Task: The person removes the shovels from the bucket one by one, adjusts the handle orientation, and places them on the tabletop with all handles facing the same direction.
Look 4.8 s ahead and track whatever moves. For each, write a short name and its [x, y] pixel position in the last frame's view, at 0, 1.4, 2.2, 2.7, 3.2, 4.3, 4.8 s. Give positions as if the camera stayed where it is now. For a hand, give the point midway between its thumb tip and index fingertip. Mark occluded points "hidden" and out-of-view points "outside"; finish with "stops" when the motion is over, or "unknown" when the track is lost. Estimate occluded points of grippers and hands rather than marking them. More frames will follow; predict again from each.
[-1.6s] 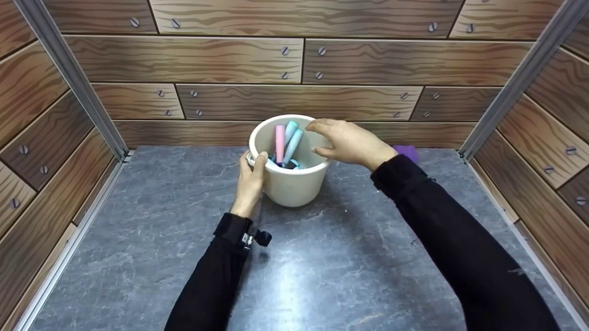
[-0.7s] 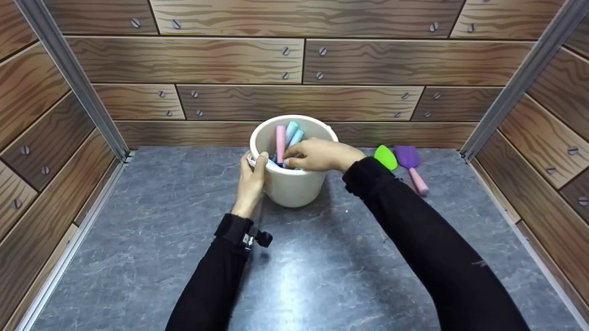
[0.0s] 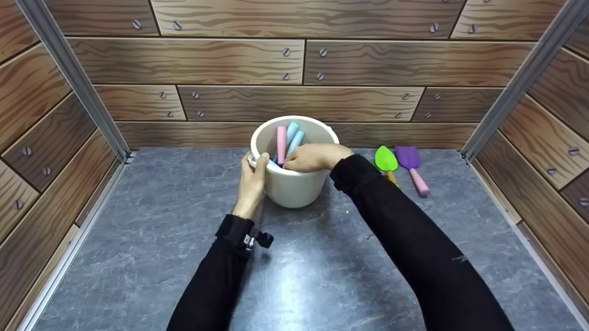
light blue square-bladed toy shovel: hidden [301, 159] [310, 155] [316, 148] [321, 140] [326, 112] [339, 107]
right hand: [299, 174] [312, 158] [318, 153] [323, 148] [327, 139] [342, 117] [354, 111]

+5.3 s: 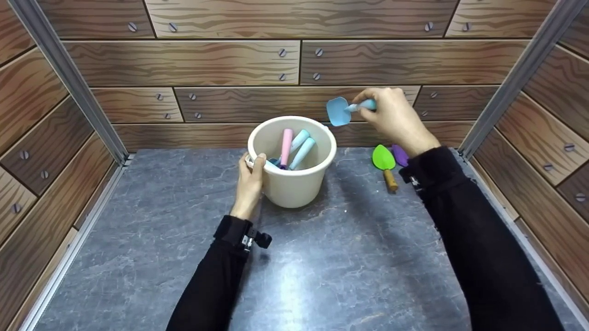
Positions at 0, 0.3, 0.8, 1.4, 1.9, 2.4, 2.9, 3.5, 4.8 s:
light blue square-bladed toy shovel: [350, 109] [355, 112] [359, 122] [362, 133] [362, 142] [361, 149] [362, 154] [362, 157] [358, 166]
right hand: [364, 112] [369, 116] [372, 125] [373, 136] [373, 145] [372, 151] [372, 157] [373, 162] [370, 181]

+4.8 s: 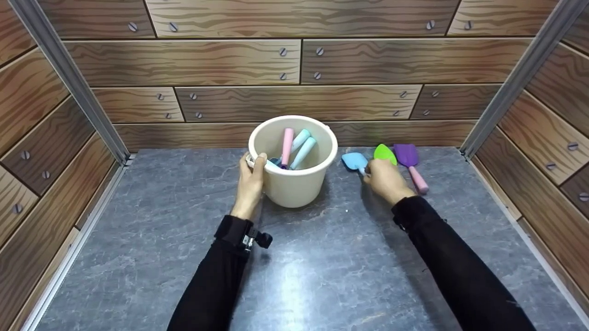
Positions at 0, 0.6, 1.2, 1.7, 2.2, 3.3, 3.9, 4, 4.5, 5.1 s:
right hand: [372, 181] [372, 180] [369, 184] [369, 181] [366, 173] [365, 146] [353, 132] [351, 130] [333, 130] [310, 143]

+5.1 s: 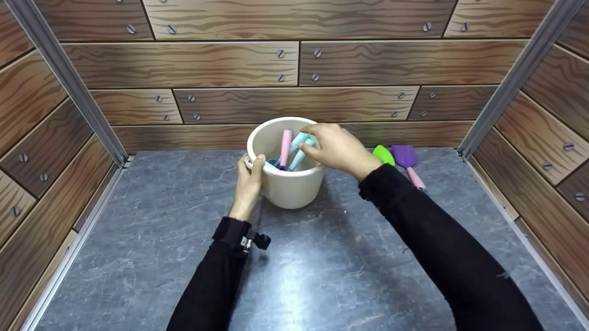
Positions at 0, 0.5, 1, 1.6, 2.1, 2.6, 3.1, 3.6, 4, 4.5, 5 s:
light blue pointed toy shovel: [271, 165] [271, 165] [271, 165] [271, 165] [271, 166] [273, 164] [277, 156] [284, 154] [291, 150] [297, 145] [306, 139]
right hand: [308, 145] [298, 160] [286, 167] [281, 172] [280, 174] [284, 174] [287, 163] [289, 153] [293, 143] [303, 135] [311, 131]

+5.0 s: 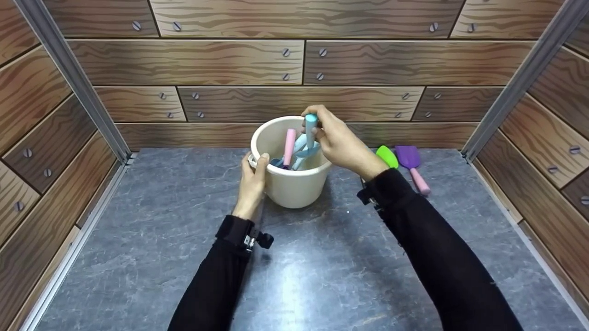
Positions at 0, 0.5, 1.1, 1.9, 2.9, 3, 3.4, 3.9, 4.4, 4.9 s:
light blue pointed toy shovel: [310, 139] [320, 131] [336, 121] [363, 117] [383, 145] [382, 148] [377, 162] [370, 173] [363, 182] [359, 185]
right hand: [316, 130] [326, 124] [348, 112] [377, 110] [400, 138] [400, 142] [393, 156] [382, 169] [375, 178] [371, 187]

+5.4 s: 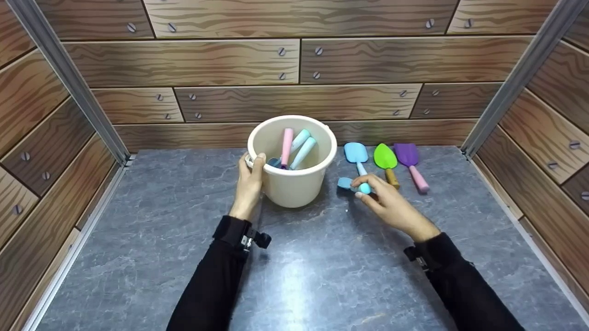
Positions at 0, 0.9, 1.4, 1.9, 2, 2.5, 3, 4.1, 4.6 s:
light blue pointed toy shovel: [352, 186] [351, 192] [349, 194] [350, 199] stops
right hand: [361, 194] [355, 222] [355, 229] [353, 216] [355, 206] [357, 163] [342, 145] [340, 154] [339, 154]

